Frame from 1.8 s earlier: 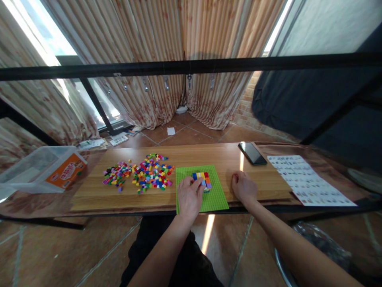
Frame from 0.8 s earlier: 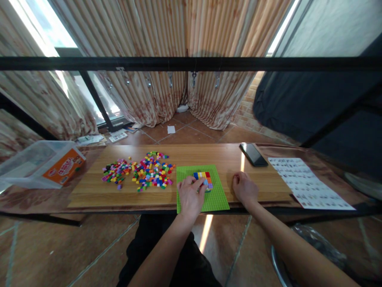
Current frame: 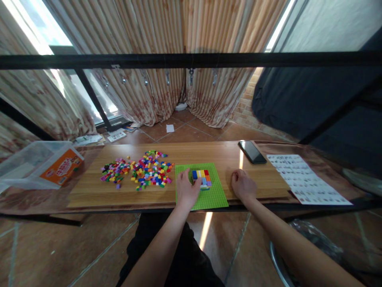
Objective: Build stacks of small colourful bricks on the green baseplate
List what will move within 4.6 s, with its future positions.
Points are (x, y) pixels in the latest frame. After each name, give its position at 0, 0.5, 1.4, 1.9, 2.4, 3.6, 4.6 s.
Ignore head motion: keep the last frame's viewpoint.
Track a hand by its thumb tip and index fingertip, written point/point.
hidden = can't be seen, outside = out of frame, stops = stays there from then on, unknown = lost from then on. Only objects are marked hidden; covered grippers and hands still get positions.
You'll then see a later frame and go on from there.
left hand: (198, 178)/(189, 169) (203, 178)/(192, 168) (188, 186)/(182, 178) (144, 189)/(145, 182) (145, 177)/(145, 176) (199, 182)/(200, 179) (198, 183)/(199, 181)

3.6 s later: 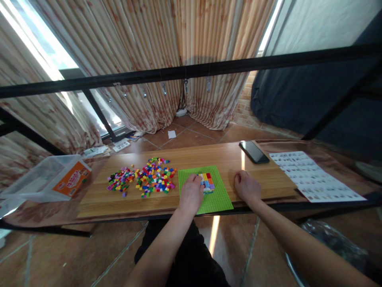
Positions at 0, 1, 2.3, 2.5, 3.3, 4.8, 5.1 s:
left hand: (202, 186)/(203, 182) (201, 187)/(202, 185) (198, 186)/(199, 184) (198, 186)/(200, 185) (198, 192)/(199, 189) (151, 180)/(156, 177) (153, 180)/(156, 181)

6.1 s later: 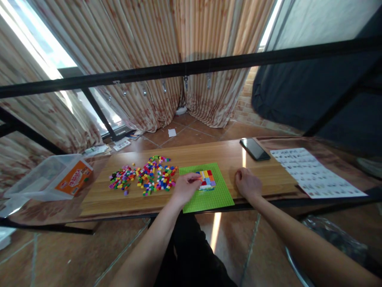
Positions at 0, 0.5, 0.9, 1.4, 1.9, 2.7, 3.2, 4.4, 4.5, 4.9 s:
left hand: (201, 182)/(203, 178) (205, 182)/(206, 178) (205, 183)/(205, 178) (203, 184)/(202, 177) (200, 190)/(205, 180) (199, 191)/(204, 178) (160, 207)/(162, 196) (145, 198)/(145, 191) (146, 199)/(145, 190) (143, 186)/(142, 180)

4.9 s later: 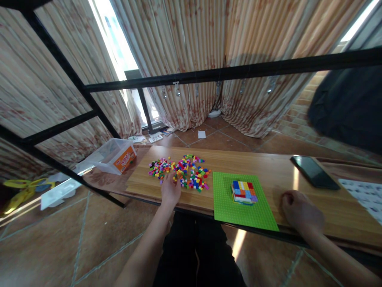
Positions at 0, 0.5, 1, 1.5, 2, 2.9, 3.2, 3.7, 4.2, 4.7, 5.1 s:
long red brick: hidden hidden hidden (210, 185) (226, 189) (246, 196) (247, 196) (247, 197) (244, 196) stops
left hand: (178, 179)/(176, 173) (181, 163)/(179, 163) (179, 168)/(180, 167) (210, 184)/(211, 183) (228, 195)/(229, 190) (245, 198)/(245, 200) (244, 197)/(244, 200) (244, 198)/(244, 200) (201, 200)/(204, 196) (195, 192)/(196, 186) (200, 192)/(200, 184)

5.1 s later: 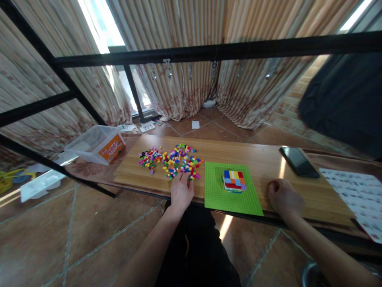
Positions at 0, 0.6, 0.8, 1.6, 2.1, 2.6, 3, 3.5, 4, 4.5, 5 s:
long pink brick: hidden hidden hidden (221, 177) (224, 179) (228, 181) (227, 180) (227, 181) (224, 180) (227, 181) (227, 181)
left hand: (191, 181)/(191, 174) (197, 175)/(197, 175) (198, 172)/(199, 172) (221, 179)/(225, 176) (222, 180)/(226, 182) (226, 182)/(233, 182) (228, 183)/(233, 182) (227, 182)/(231, 182) (224, 175)/(225, 180) stops

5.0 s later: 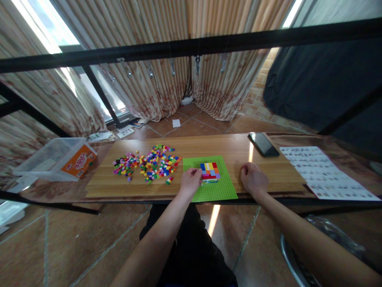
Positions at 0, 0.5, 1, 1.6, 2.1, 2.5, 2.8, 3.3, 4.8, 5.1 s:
left hand: (202, 170)/(203, 174) (208, 173)/(203, 172) (208, 173)/(202, 172) (172, 187)/(172, 184) (142, 183)/(142, 178) (143, 177)/(147, 175) (156, 173)/(160, 172) (206, 173)/(208, 176) (209, 174)/(213, 174) (209, 174)/(213, 174)

